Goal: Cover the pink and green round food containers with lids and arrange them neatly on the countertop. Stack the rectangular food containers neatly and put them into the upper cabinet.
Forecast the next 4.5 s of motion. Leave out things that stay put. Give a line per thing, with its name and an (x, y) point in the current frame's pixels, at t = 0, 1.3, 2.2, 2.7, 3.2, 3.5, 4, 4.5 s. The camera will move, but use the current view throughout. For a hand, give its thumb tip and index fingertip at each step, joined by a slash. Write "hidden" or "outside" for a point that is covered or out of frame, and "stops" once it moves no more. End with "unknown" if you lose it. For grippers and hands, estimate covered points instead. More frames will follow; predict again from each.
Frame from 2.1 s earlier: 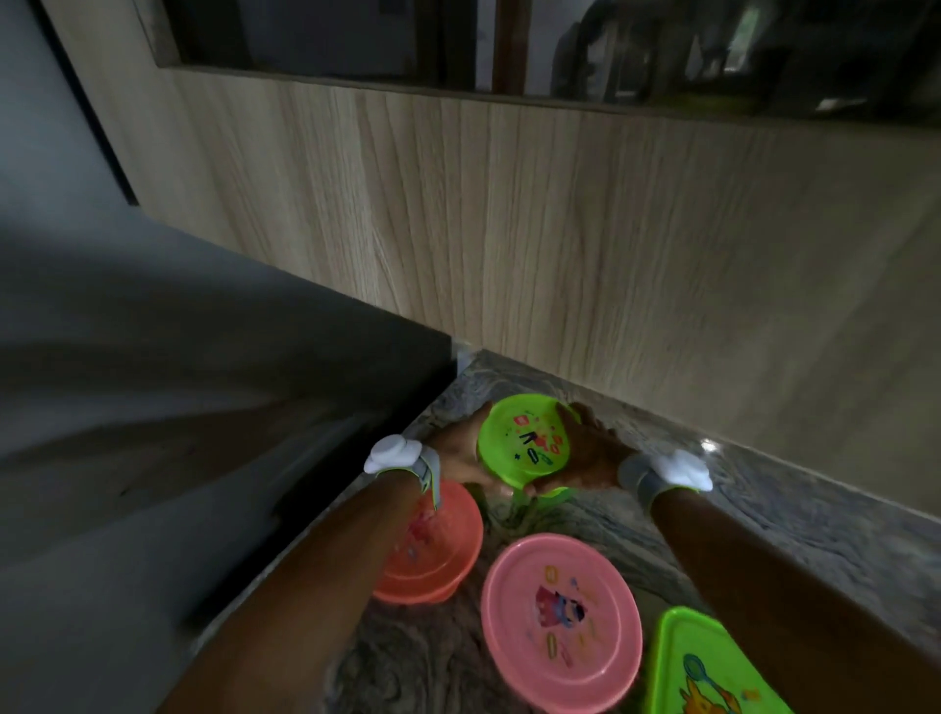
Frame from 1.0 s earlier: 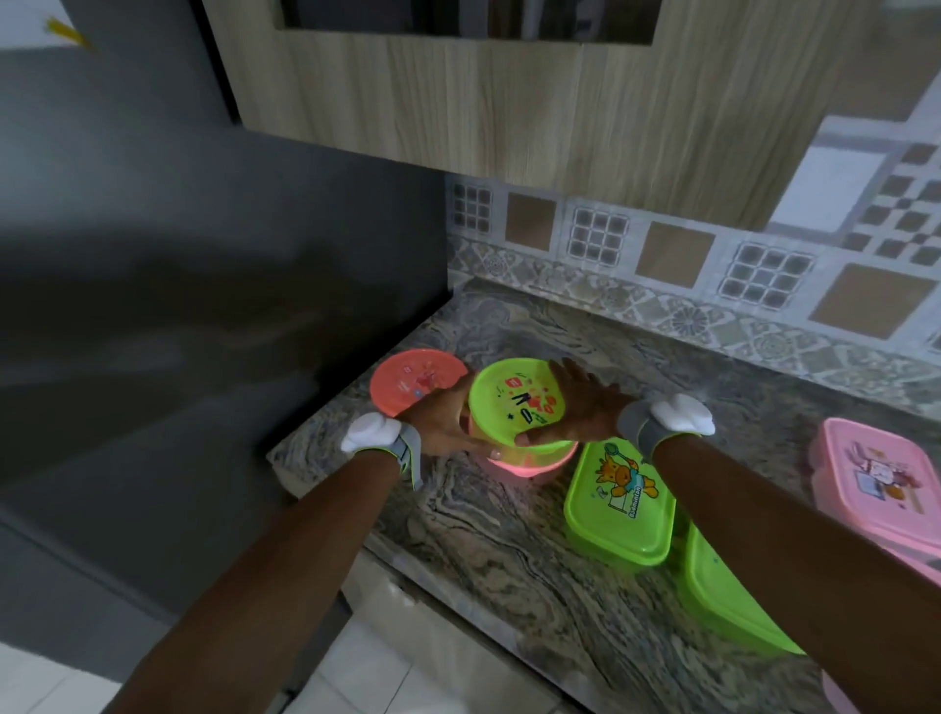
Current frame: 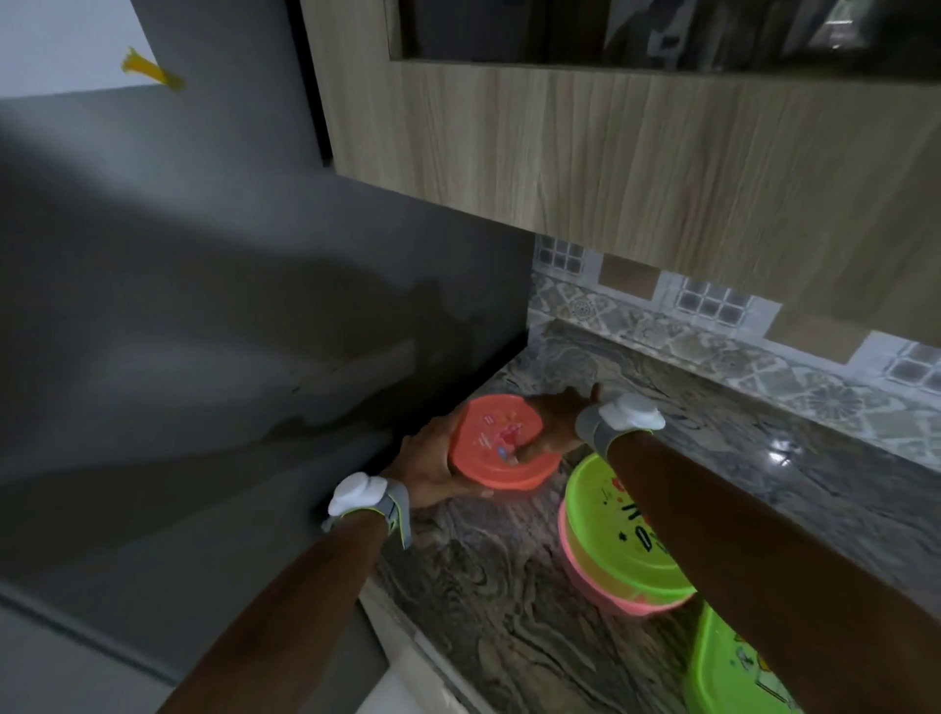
round container with orange lid: (503, 443) (660, 500) (677, 505) stops
left hand: (498, 493)/(483, 399) (654, 563)/(620, 439) outside outside outside/(851, 676) outside/(833, 664) outside outside
right hand: (507, 461)/(516, 402) (663, 503)/(693, 433) outside outside (821, 619)/(841, 537) (815, 614)/(833, 533) outside outside

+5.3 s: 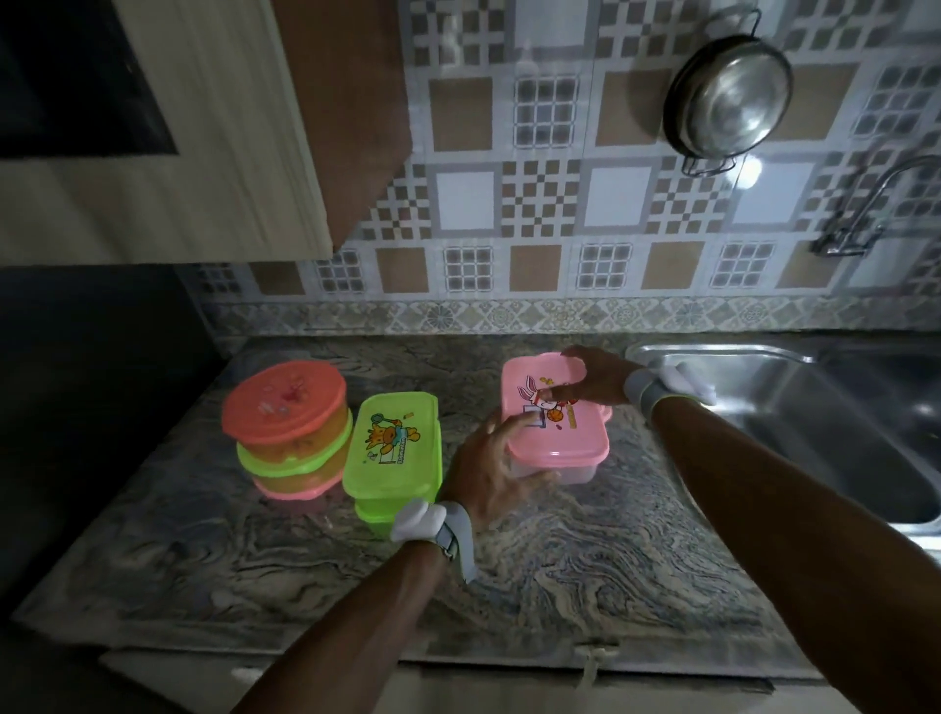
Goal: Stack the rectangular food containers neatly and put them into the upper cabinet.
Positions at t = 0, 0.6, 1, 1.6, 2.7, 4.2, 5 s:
pink rectangular container: (553, 415) (396, 404) (389, 425) (398, 433) stops
pink rectangular container: (604, 414) (604, 414) (604, 414) (574, 400) (577, 395) (388, 376) (397, 379)
left hand: (556, 471)/(538, 411) (404, 461)/(384, 398) (391, 480)/(375, 419) (500, 444)/(479, 401) (564, 433)/(540, 387) (399, 434)/(365, 376) (349, 446)/(370, 450)
right hand: (542, 398)/(554, 366) (391, 384)/(423, 354) (387, 410)/(418, 378) (523, 355)/(548, 366) (579, 401)/(596, 367) (392, 382)/(391, 372) (457, 432)/(456, 447)

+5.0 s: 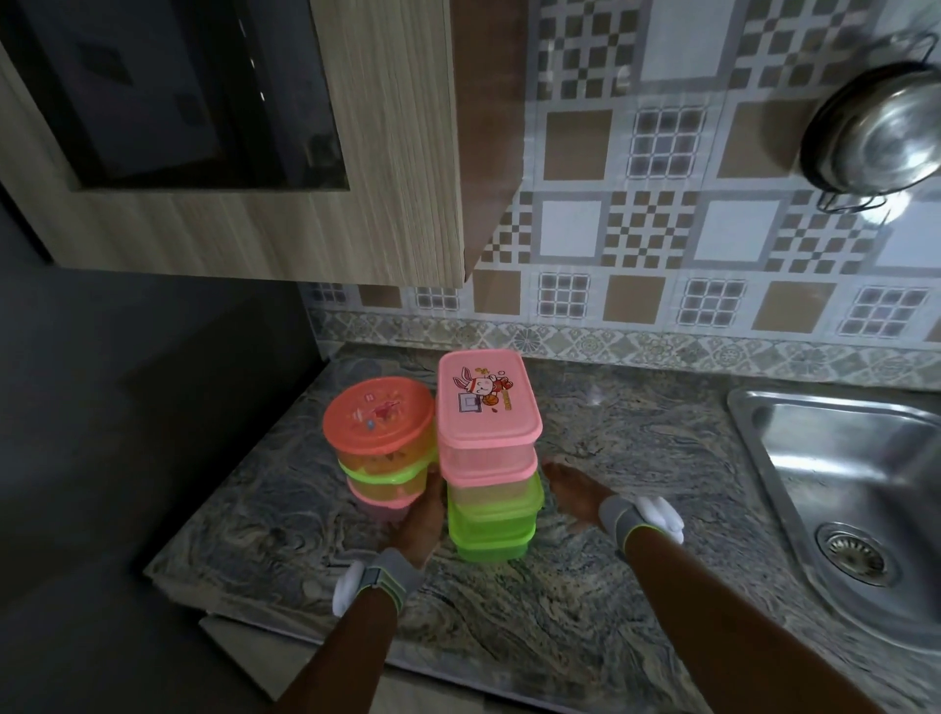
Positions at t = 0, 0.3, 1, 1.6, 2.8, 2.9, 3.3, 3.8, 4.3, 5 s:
green rectangular container: (493, 549) (499, 547) (517, 545) (523, 537) (593, 520) (595, 534) (598, 540) (588, 540) (602, 524) (700, 388)
green rectangular container: (496, 517) (498, 515) (516, 515) (524, 512) (602, 496) (602, 510) (603, 518) (592, 511) (607, 492) (714, 321)
pink rectangular container: (490, 474) (492, 474) (514, 478) (526, 478) (610, 453) (609, 471) (609, 483) (598, 479) (610, 457) (725, 248)
pink rectangular container: (487, 402) (488, 403) (514, 404) (526, 402) (624, 379) (620, 394) (617, 406) (607, 402) (615, 378) (741, 139)
left hand: (438, 464)/(454, 469) (455, 463)/(474, 462) (462, 498)/(466, 469) (546, 549)/(490, 462) (575, 487)/(594, 498) (591, 512)/(593, 513) (612, 541)/(580, 486) (598, 533)/(570, 482) (602, 512)/(585, 456) (688, 342)/(685, 307)
right hand: (541, 462)/(537, 476) (530, 472)/(521, 480) (549, 549)/(547, 471) (528, 546)/(557, 456) (593, 530)/(624, 465) (594, 536)/(628, 474) (596, 549)/(632, 479) (604, 551)/(614, 474) (614, 523)/(630, 454) (704, 356)/(704, 308)

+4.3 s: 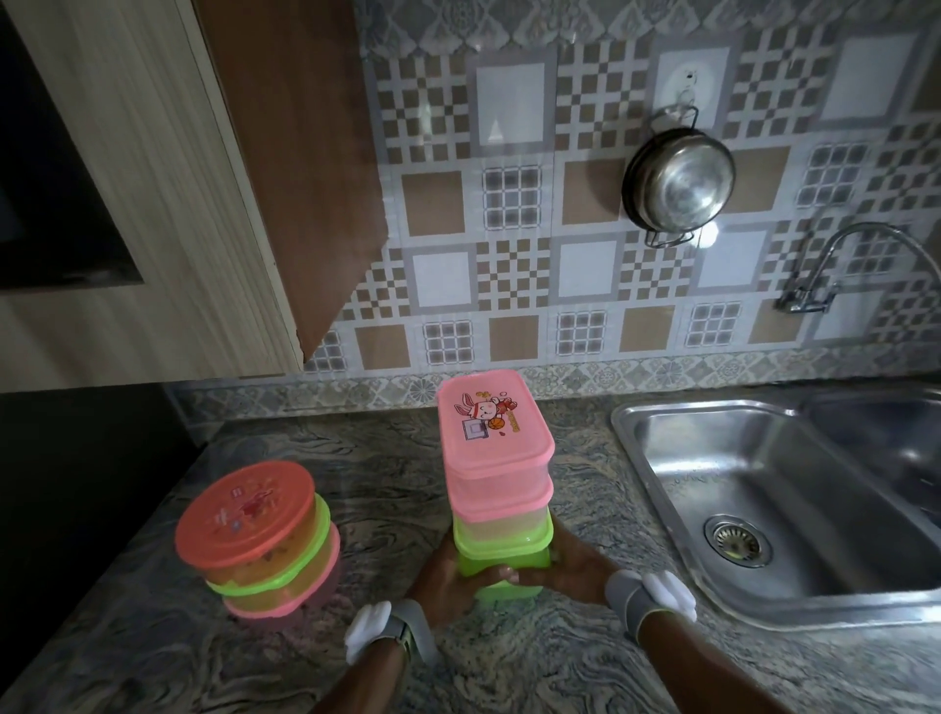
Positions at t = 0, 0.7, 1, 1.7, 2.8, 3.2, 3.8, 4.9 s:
green rectangular container: (504, 580) (546, 440) (561, 359) (601, 126) outside hidden hidden outside
green rectangular container: (503, 546) (544, 378) (564, 272) outside hidden hidden hidden outside
pink rectangular container: (500, 509) (546, 309) (574, 160) outside hidden hidden hidden hidden
pink rectangular container: (494, 428) (554, 201) outside hidden hidden hidden hidden hidden
left hand: (502, 567)/(481, 510) (534, 395)/(531, 359) (560, 290)/(548, 296) outside/(566, 117) outside unknown
right hand: (513, 578)/(521, 501) (544, 410)/(538, 364) (557, 308)/(561, 282) outside/(594, 58) outside unknown

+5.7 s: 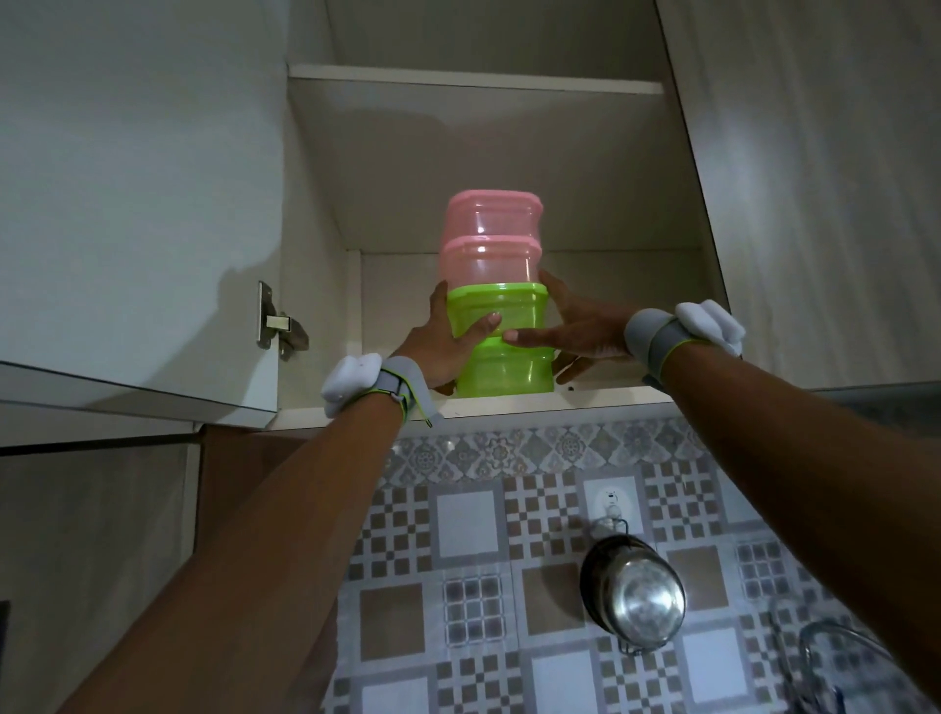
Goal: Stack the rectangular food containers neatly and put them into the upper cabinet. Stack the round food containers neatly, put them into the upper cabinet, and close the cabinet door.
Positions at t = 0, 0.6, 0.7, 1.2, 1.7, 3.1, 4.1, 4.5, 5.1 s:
round container with green lid: hidden hidden hidden hidden hidden outside outside outside (592, 295)
round container with orange lid: outside outside outside outside outside outside outside (489, 632) (468, 246)
round container with pink lid: hidden hidden hidden hidden hidden outside outside outside (546, 521)
green rectangular container: (504, 371) (519, 375) (521, 376) (522, 374) (529, 362) stops
green rectangular container: (497, 312) (515, 322) (516, 324) (517, 328) (527, 322) stops
pink rectangular container: (491, 262) (506, 276) stops
pink rectangular container: (493, 215) (508, 233) stops
left hand: (496, 309)/(445, 276) (514, 327)/(462, 296) (514, 332)/(464, 303) (507, 330)/(456, 293) (434, 576)/(421, 504) outside outside outside/(383, 642) (473, 417)/(378, 308)
right hand: (503, 336)/(525, 272) (519, 349)/(535, 297) (519, 350)/(535, 299) (527, 327)/(564, 287) (495, 520)/(506, 468) outside outside outside/(606, 614) (560, 459)/(545, 277)

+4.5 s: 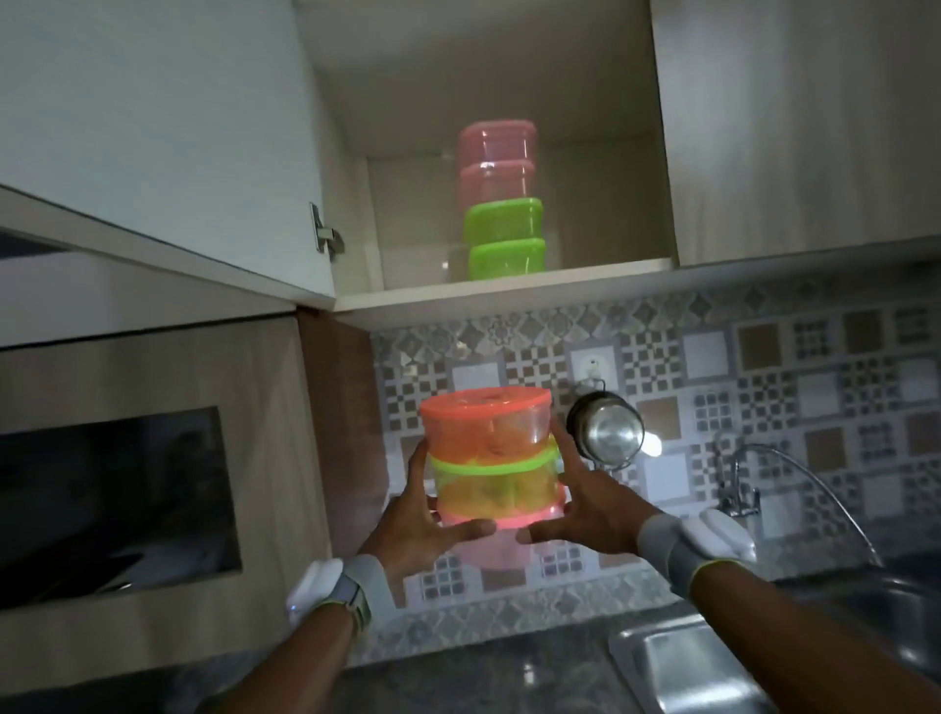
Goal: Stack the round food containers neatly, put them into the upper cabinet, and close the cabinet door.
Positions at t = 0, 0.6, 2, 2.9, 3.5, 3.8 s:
round container with green lid: (496, 484) (480, 236) (418, 216) (406, 242) (431, 229) (431, 229)
round container with orange lid: (487, 424) (465, 170) (408, 167) (405, 201) (416, 196) (416, 196)
round container with pink lid: (500, 540) (486, 315) (426, 266) (414, 275) (430, 271) (430, 271)
left hand: (486, 528)/(425, 433) (463, 286)/(402, 227) (419, 237)/(363, 225) (404, 271)/(388, 273) (371, 254)/(362, 262) (289, 254)/(294, 279)
right hand: (516, 535)/(552, 404) (502, 300)/(508, 199) (438, 260)/(477, 206) (427, 268)/(447, 266) (437, 255)/(455, 244) (421, 224)/(438, 214)

